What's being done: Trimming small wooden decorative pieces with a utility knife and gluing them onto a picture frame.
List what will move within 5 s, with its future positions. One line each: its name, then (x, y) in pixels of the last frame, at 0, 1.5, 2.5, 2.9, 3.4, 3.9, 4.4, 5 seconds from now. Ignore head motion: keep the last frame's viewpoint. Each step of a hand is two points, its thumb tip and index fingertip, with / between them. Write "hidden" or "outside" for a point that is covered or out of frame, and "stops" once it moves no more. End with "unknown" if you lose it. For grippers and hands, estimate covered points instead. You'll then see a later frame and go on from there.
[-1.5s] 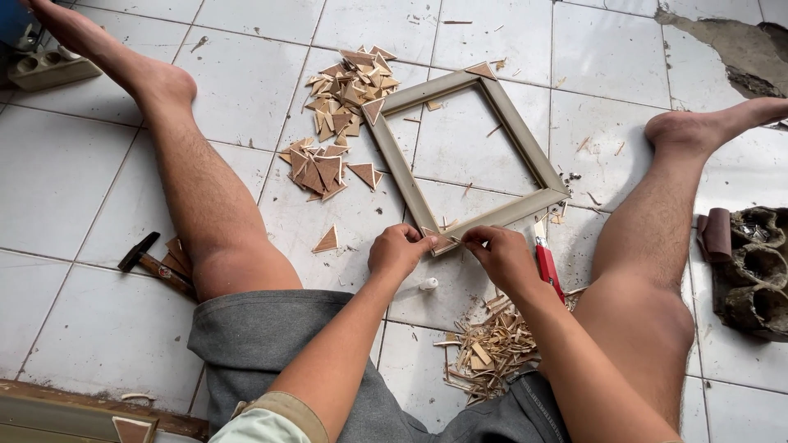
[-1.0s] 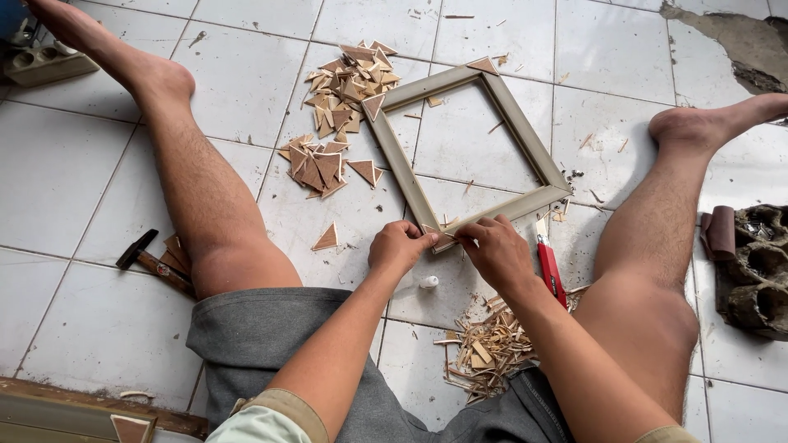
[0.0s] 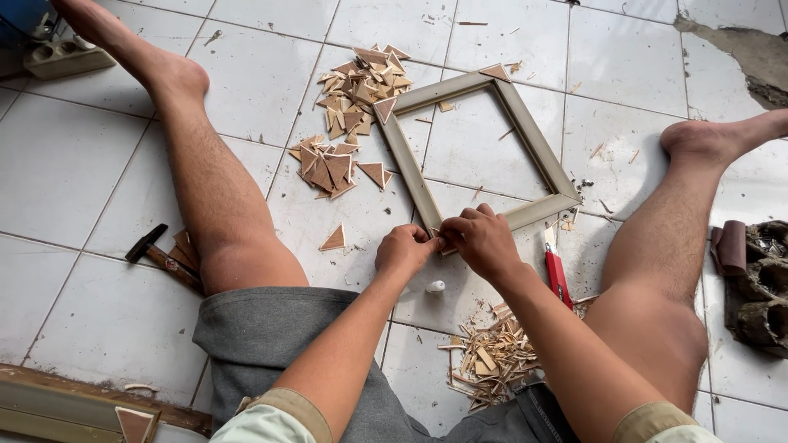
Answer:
small white glue bottle: (435, 288) (435, 288) (435, 288) (435, 288) (435, 288) (493, 277) (513, 245) (526, 258)
brown wooden triangle piece: (335, 239) (335, 239) (335, 239) (348, 242) (414, 234) (471, 234) (470, 246) (465, 251)
brown wooden triangle piece: (442, 240) (475, 233) (402, 175) (378, 161) (372, 154) stops
left hand: (442, 242)/(428, 246) (459, 220)/(455, 234) (416, 200)/(413, 212) (341, 253)/(331, 239) (412, 243)/(410, 243) (470, 243)/(452, 242) (464, 265)/(464, 237) (451, 252)/(455, 245)
right hand: (451, 232)/(444, 226) (508, 227)/(500, 244) (526, 237)/(516, 248) (488, 245)/(450, 261) (445, 298)/(435, 278) (483, 286)/(474, 269) (501, 244)/(501, 235) (508, 256)/(507, 247)

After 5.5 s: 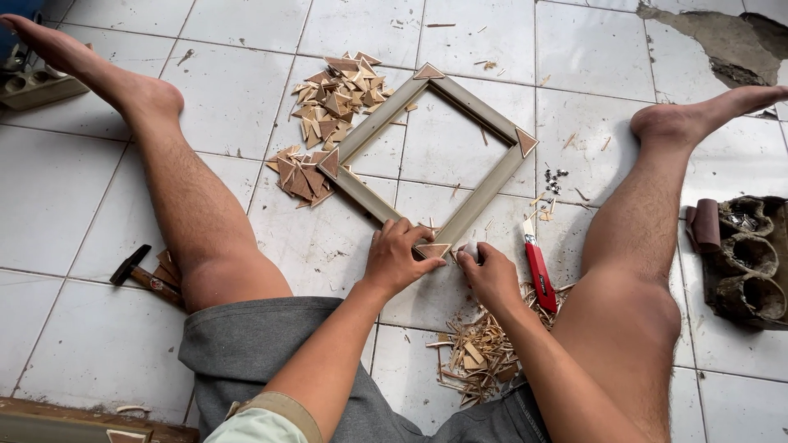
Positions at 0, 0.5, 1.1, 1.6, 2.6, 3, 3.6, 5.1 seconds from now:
small white glue bottle: (465, 253) (450, 260) (449, 264) (443, 260) (436, 261) (490, 245) hidden (513, 243)
brown wooden triangle piece: (433, 251) (411, 231) (411, 231) (412, 231) (411, 229) (402, 217) (442, 241) (438, 249)
left hand: (438, 260)/(431, 242) (418, 239)/(407, 226) (418, 239)/(407, 227) (419, 240)/(406, 227) (418, 237)/(405, 226) (408, 219)/(399, 222) (434, 236)/(437, 234) (430, 248)/(425, 246)
right hand: (461, 257)/(462, 253) (447, 267)/(455, 263) (445, 272)/(452, 272) (441, 267)/(448, 266) (433, 268)/(441, 270) (481, 243)/(482, 240) (480, 252)/(503, 236) (451, 260)/(447, 253)

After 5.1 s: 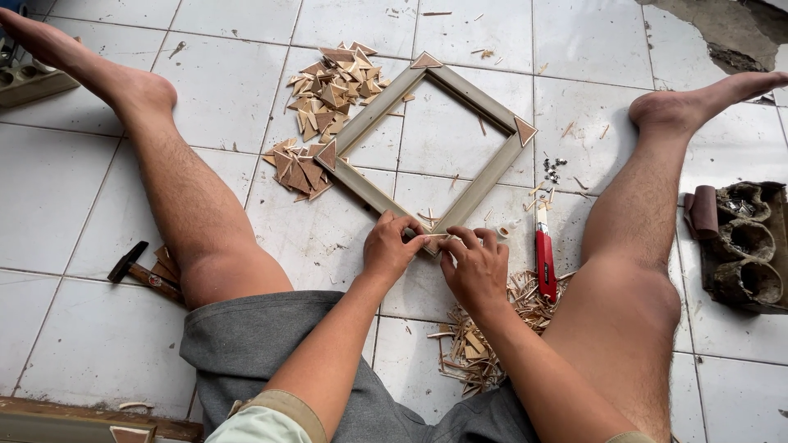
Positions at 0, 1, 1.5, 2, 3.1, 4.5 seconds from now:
left hand: (424, 241)/(419, 239) (409, 264)/(423, 242) (410, 265)/(424, 239) (412, 264)/(429, 238) (413, 266)/(431, 238) (416, 238)/(419, 253)
right hand: (445, 252)/(441, 245) (455, 272)/(440, 250) (454, 272)/(442, 247) (451, 269)/(438, 250) (439, 255)/(438, 250) (459, 240)/(451, 252)

